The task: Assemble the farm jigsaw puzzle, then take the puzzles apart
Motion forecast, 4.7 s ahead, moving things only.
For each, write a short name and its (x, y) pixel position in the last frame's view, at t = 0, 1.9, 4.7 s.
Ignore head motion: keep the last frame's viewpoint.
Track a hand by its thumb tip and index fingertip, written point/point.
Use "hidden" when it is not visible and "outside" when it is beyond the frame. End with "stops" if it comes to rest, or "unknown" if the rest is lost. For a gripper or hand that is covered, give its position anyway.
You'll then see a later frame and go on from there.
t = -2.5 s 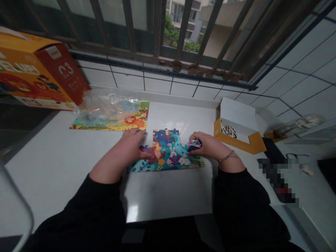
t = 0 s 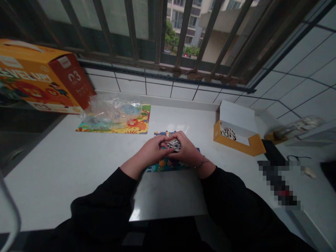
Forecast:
stack of jigsaw pieces: (174, 145) (169, 148) (181, 137)
left hand: (172, 150)/(173, 143) (168, 157)/(171, 143) (162, 138)/(158, 129)
right hand: (165, 155)/(169, 141) (174, 144)/(172, 128) (175, 135)/(179, 135)

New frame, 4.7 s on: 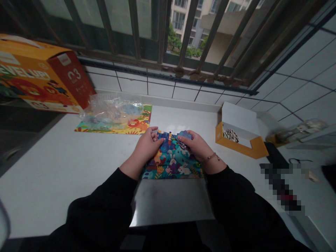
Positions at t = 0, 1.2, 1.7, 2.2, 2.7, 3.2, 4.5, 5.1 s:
stack of jigsaw pieces: (184, 139) (184, 136) (186, 136) (178, 140) (184, 137) (186, 136) (173, 144) (174, 146)
partly assembled blue animal jigsaw puzzle: (170, 158) (171, 160) (170, 166) stops
left hand: (164, 140)/(159, 130) (169, 139)/(164, 139) (167, 138)/(164, 137) unknown
right hand: (177, 136)/(181, 137) (179, 134)/(180, 134) (181, 131)/(181, 131) (172, 140)/(174, 137) (180, 132)/(178, 134) (182, 130)/(181, 133) (165, 154)/(171, 139) (165, 156)/(170, 138)

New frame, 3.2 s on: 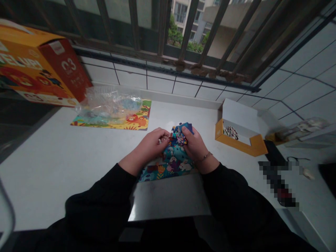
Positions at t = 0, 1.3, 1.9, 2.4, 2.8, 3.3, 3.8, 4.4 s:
stack of jigsaw pieces: (185, 132) (172, 141) (172, 142) (172, 141) (174, 139) (176, 137) (183, 132) (180, 138)
left hand: (170, 140)/(170, 140) (165, 137)/(169, 137) (169, 135)/(168, 136) (167, 131)/(171, 128) (163, 135)/(163, 134) (167, 157)/(166, 143) (167, 158)/(165, 143) (166, 136)/(163, 133)
right hand: (181, 126)/(180, 129) (163, 150)/(169, 135) (164, 152)/(169, 134) (164, 148)/(167, 136) (167, 145)/(170, 132) (168, 144)/(172, 131) (174, 134)/(179, 127) (174, 138)/(172, 133)

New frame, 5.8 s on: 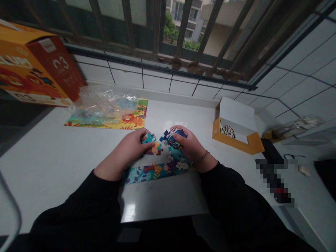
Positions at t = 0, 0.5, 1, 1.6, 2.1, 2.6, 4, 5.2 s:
stack of jigsaw pieces: (177, 136) (176, 138) (179, 135) (180, 133) (181, 133) (179, 134) (165, 144) (187, 128)
partly assembled blue animal jigsaw puzzle: (165, 167) (165, 167) (165, 167) (165, 167) (165, 167) (165, 167) (165, 167) (172, 157)
left hand: (154, 144)/(149, 141) (160, 135)/(155, 132) (163, 139)/(160, 138) (162, 139)/(161, 139) (165, 137)/(169, 137) (163, 134)/(161, 133) unknown
right hand: (171, 135)/(171, 131) (169, 137)/(170, 132) (174, 131)/(175, 128) (177, 128)/(177, 127) (185, 124)/(177, 126) (175, 132)/(176, 127) (156, 159)/(158, 133) (179, 132)/(187, 119)

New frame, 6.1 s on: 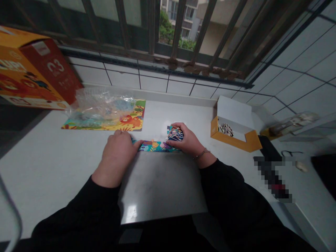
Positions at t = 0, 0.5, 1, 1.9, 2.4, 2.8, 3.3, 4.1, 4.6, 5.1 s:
stack of jigsaw pieces: (176, 134) (177, 134) (176, 134) (180, 131) (180, 130) (180, 131) (179, 131) (180, 131) (179, 132) (183, 129)
left hand: (142, 141)/(133, 143) (148, 139)/(140, 134) (147, 145)/(141, 139) (135, 131)/(127, 131) (143, 147)/(138, 139) (139, 156)/(135, 144) (140, 157)/(136, 142) (138, 157)/(133, 149) (139, 161)/(137, 151) (140, 161)/(139, 153)
right hand: (167, 143)/(171, 127) (167, 143)/(172, 127) (167, 143)/(172, 127) (171, 134)/(175, 124) (171, 134)/(175, 125) (171, 135)/(175, 125) (171, 135)/(175, 125) (171, 135)/(175, 125) (171, 135)/(175, 125) (176, 130)/(178, 122)

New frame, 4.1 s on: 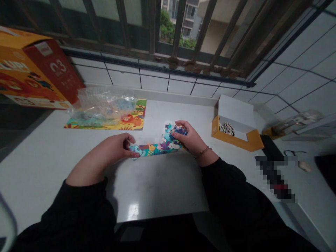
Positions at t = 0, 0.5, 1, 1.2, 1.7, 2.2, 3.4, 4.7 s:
stack of jigsaw pieces: (180, 130) (180, 131) (183, 128) (186, 127) (177, 138) (175, 140) (172, 140) (164, 143)
partly assembled blue animal jigsaw puzzle: (161, 147) (161, 148) (162, 148) (166, 145) (166, 141) (168, 139) stops
left hand: (138, 156)/(134, 148) (140, 160)/(138, 150) (141, 160)/(140, 153) (145, 153)/(141, 150) (152, 141)/(149, 138) (159, 142)/(157, 138) (154, 133)/(152, 133) unknown
right hand: (171, 134)/(175, 124) (171, 134)/(175, 125) (176, 129)/(179, 121) (185, 122)/(185, 118) (177, 133)/(172, 128) (174, 139)/(167, 134) (173, 142)/(167, 132) (157, 161)/(158, 133)

